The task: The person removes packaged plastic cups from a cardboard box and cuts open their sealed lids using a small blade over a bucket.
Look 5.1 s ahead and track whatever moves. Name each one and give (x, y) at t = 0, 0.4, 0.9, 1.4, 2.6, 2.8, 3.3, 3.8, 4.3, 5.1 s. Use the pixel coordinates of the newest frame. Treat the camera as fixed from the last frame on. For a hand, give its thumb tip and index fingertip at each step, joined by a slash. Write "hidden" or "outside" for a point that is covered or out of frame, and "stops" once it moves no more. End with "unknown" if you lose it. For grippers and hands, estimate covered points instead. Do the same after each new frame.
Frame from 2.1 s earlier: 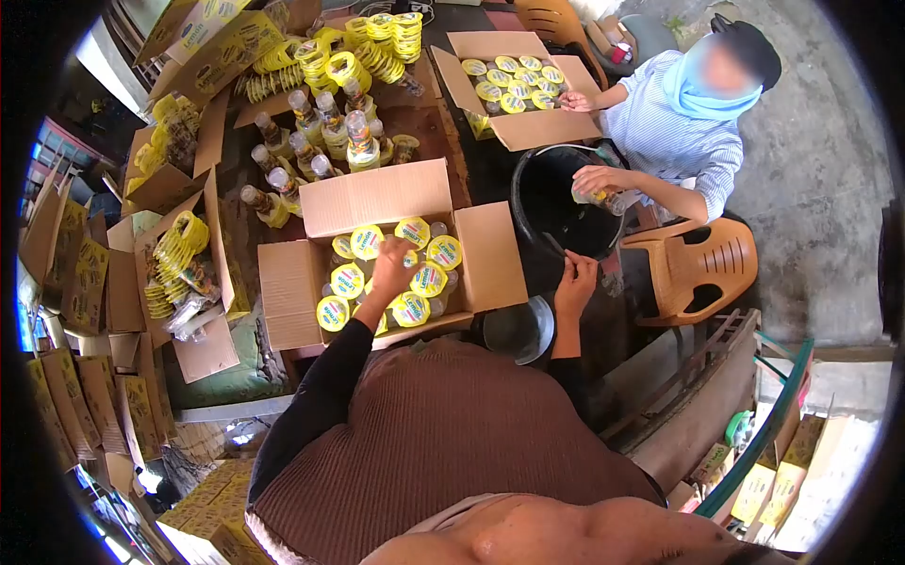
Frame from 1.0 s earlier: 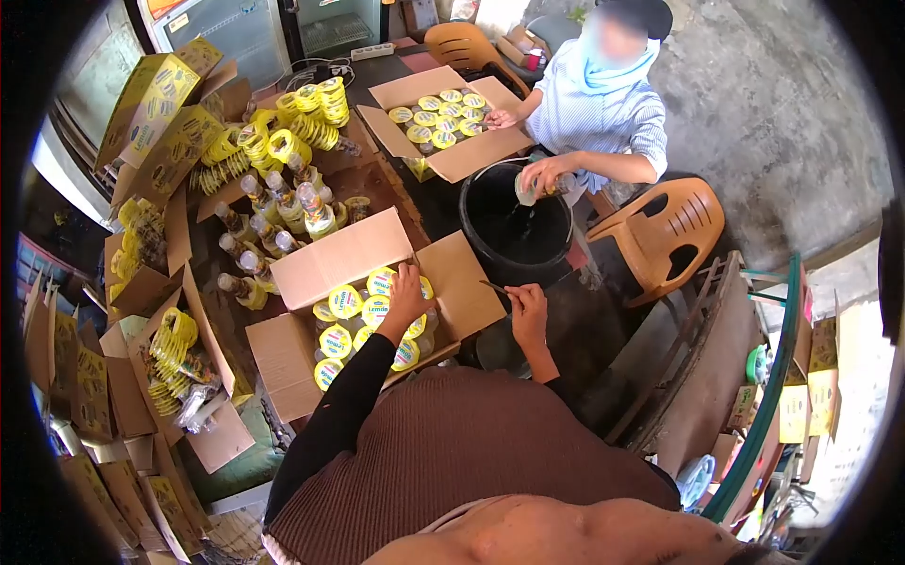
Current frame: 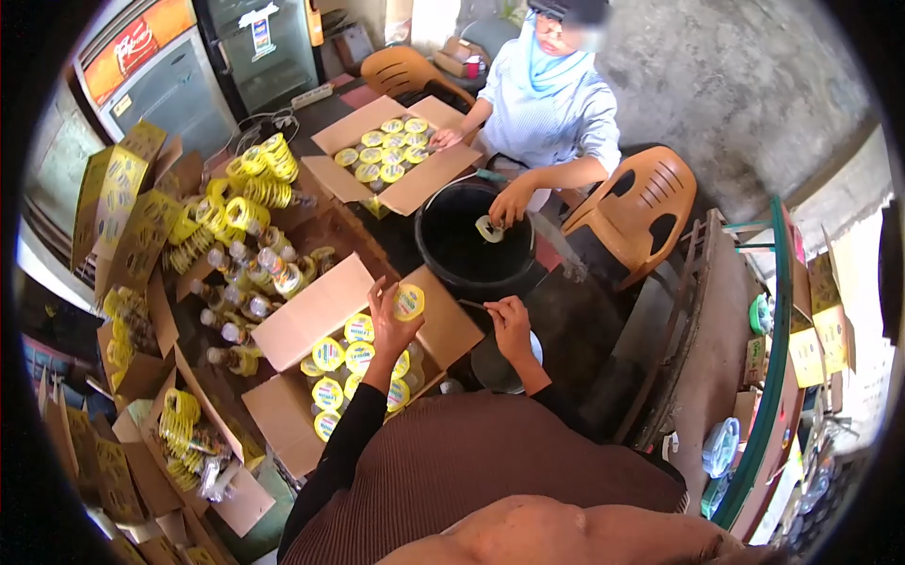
small cutter blade: (472, 304) (476, 304) (468, 295) (458, 283) (495, 252) (494, 251) (498, 256) (493, 256) (491, 256) (519, 258)
plastic cup with yellow lid: (407, 302) (419, 298) (425, 306) (448, 288) (481, 262) stops
left hand: (417, 309)/(399, 279) (432, 307)/(408, 276) (446, 311)/(425, 292) (461, 302)/(447, 267) (490, 275)/(469, 247) (489, 275)/(467, 248) (489, 273)/(464, 248) (491, 272)/(461, 251) (485, 270)/(463, 246) (480, 266)/(461, 245)
right hand: (490, 307)/(488, 301) (495, 310)/(492, 303) (488, 302)/(485, 293) (479, 288)/(471, 277) (509, 252)/(500, 246) (509, 252)/(500, 246) (517, 252)/(509, 247) (511, 258)/(504, 249) (500, 260)/(494, 252) (534, 258)/(527, 252)

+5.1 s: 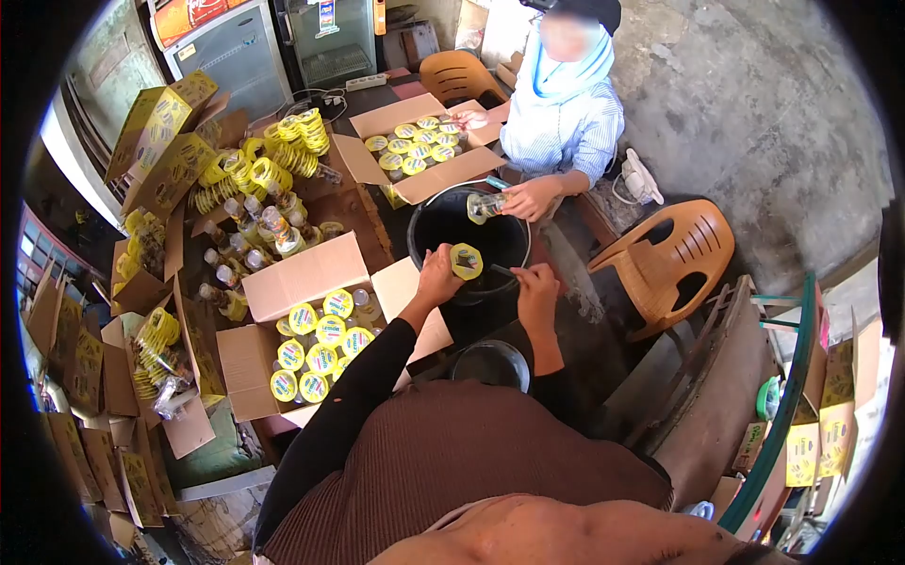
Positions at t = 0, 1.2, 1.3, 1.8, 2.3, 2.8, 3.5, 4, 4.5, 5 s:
small cutter blade: (503, 271) (498, 270) (494, 261) (475, 248) (474, 246) (474, 245) (475, 247) (467, 253) (477, 281) (482, 282)
plastic cup with yellow lid: (465, 263) (443, 261) (443, 263) (441, 257) (439, 261) (442, 261) (352, 202) stops
plastic cup with yellow lid: (358, 343) (358, 343) (358, 343) (358, 343) (358, 343) (358, 343) (358, 343) (358, 343) (360, 341) (348, 304)
left hand: (467, 272)/(452, 246) (436, 274)/(433, 247) (436, 276)/(433, 250) (439, 267)/(434, 247) (431, 274)/(435, 251) (429, 276)/(436, 253) (340, 248)/(326, 228) (375, 351)/(356, 322) (370, 351)/(353, 322) (361, 310)/(338, 284)
right hand: (520, 275)/(513, 266) (517, 279)/(512, 269) (512, 268)/(507, 259) (487, 252)/(484, 246) (487, 252)/(484, 245) (488, 252)/(485, 245) (488, 252)/(485, 245) (481, 255)/(478, 248) (492, 286)/(485, 277) (499, 287)/(495, 280)

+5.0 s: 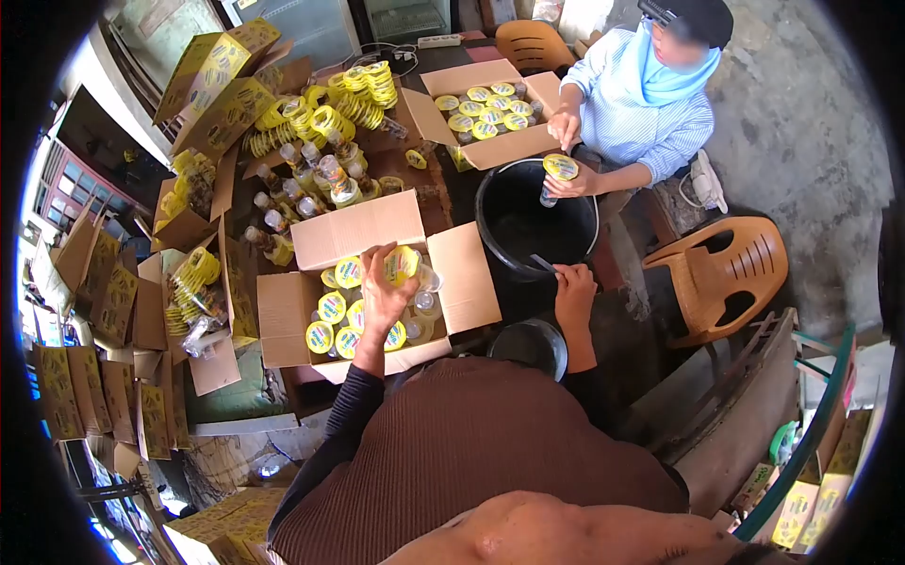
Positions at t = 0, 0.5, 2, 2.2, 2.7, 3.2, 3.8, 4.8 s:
small cutter blade: (542, 263) (558, 265) (567, 235) (556, 238) (543, 244) (538, 248) (550, 250) (543, 246)
plastic cup with yellow lid: (400, 266) (509, 224) (549, 235) (548, 239) (534, 250) stops
left hand: (413, 273)/(393, 244) (512, 227)/(499, 195) (550, 250)/(542, 207) (550, 255)/(541, 214) (537, 270)/(529, 228) stops
right hand: (558, 271)/(556, 263) (572, 275)/(571, 268) (583, 253)/(582, 236) (570, 255)/(567, 238) (555, 257)/(549, 242) (543, 255)/(539, 242) (571, 258)/(564, 247) (553, 250)/(547, 242)

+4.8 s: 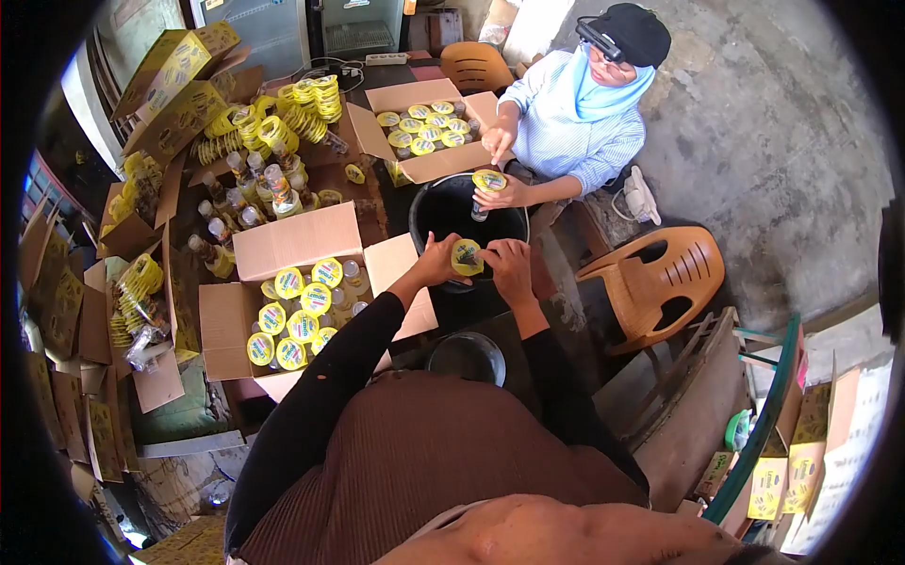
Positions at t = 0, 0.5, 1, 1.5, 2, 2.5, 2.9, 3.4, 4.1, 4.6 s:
small cutter blade: (477, 253) (513, 252) (551, 300) (542, 299) (496, 274) (493, 278) (493, 279) (477, 238) stops
plastic cup with yellow lid: (467, 257) (463, 248) (465, 228) (446, 255) (448, 250) (452, 252) (451, 252) (451, 253) (448, 249) (450, 240)
left hand: (470, 282)/(461, 238) (472, 271)/(458, 232) (482, 245)/(456, 213) (446, 271)/(442, 229) (451, 264)/(444, 226) (439, 264)/(449, 226) (445, 261)/(442, 242) (448, 266)/(447, 243) (440, 257)/(445, 239) (438, 256)/(442, 235)
right hand: (486, 257)/(480, 249) (537, 260)/(531, 250) (557, 311)/(556, 301) (549, 309)/(549, 299) (511, 289)/(511, 277) (506, 293)/(504, 282) (507, 292)/(504, 279) (491, 249)/(492, 240) stops

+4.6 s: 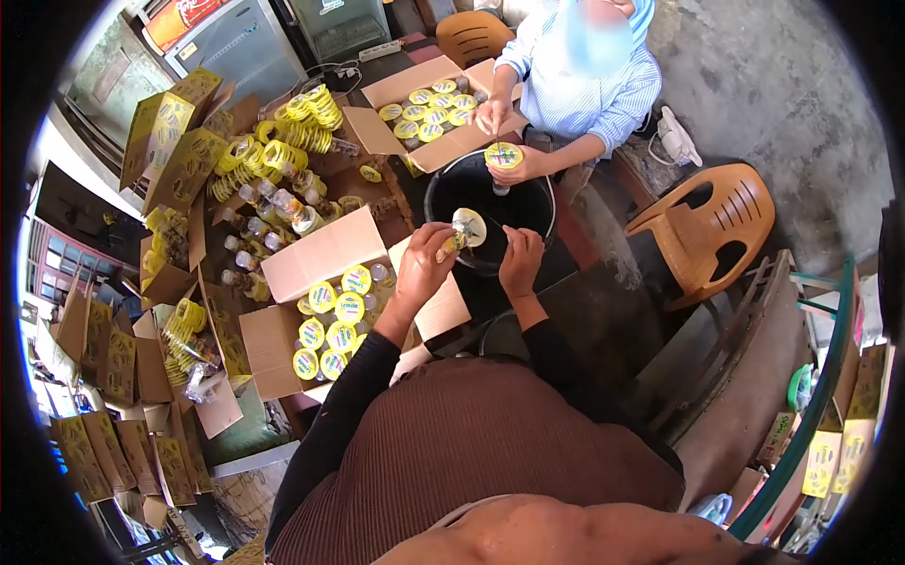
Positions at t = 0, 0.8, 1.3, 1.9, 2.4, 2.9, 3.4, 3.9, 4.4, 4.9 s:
plastic cup with yellow lid: (462, 232) (459, 241) (457, 232) (453, 229) (453, 234) (456, 246) (463, 246) (482, 254) (393, 197) (430, 186)
left hand: (453, 250)/(452, 228) (453, 249)/(441, 221) (451, 242)/(439, 219) (437, 245)/(446, 221) (440, 246)/(445, 221) (439, 248)/(442, 223) (437, 251)/(435, 224) (439, 264)/(435, 238) (367, 216)/(354, 200) (339, 236)/(325, 224)

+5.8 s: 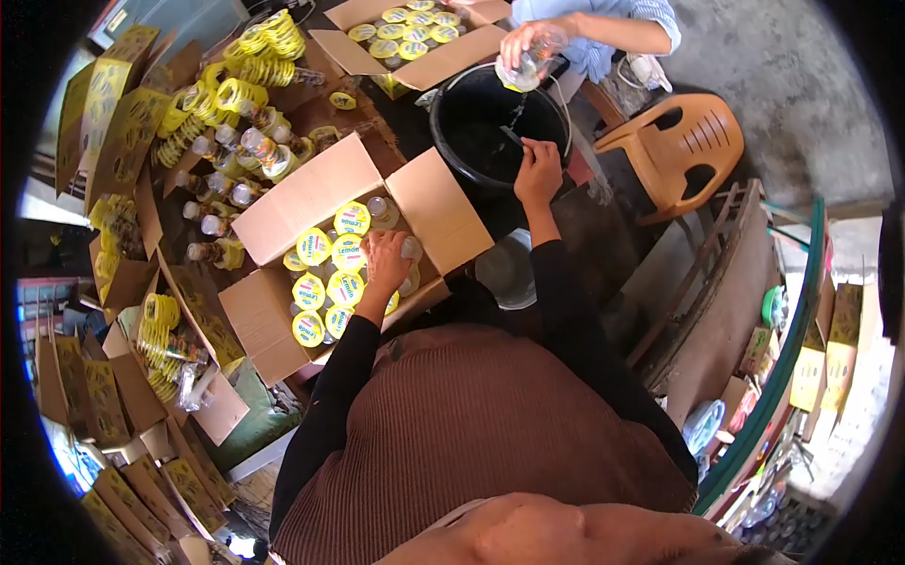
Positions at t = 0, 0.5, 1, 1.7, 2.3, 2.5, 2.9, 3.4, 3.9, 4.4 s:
small cutter blade: (511, 134) (511, 135) (508, 138) (473, 161) (511, 142) (538, 140) (522, 152) (502, 156) (500, 154) (520, 140)
plastic cup with yellow lid: (385, 247) (381, 246) (381, 236) (398, 207) (438, 138) (471, 122) (498, 151) (496, 152) (494, 155) (493, 146)
left hand: (410, 258)/(407, 231) (406, 260)/(402, 237) (380, 243)/(364, 231) (377, 243)/(375, 215) (460, 170)/(460, 127) (490, 146)/(484, 113) (501, 167)/(497, 133) (497, 173)/(500, 137) (496, 176)/(499, 140) (504, 169)/(496, 130)
right hand: (527, 142)/(525, 135) (526, 145)/(524, 138) (525, 145)/(522, 138) (495, 166)/(490, 158) (531, 150)/(525, 143) (554, 154)/(552, 144) (543, 167)/(535, 151) (521, 162)/(510, 149) (514, 157)/(504, 148) (545, 152)/(536, 141)

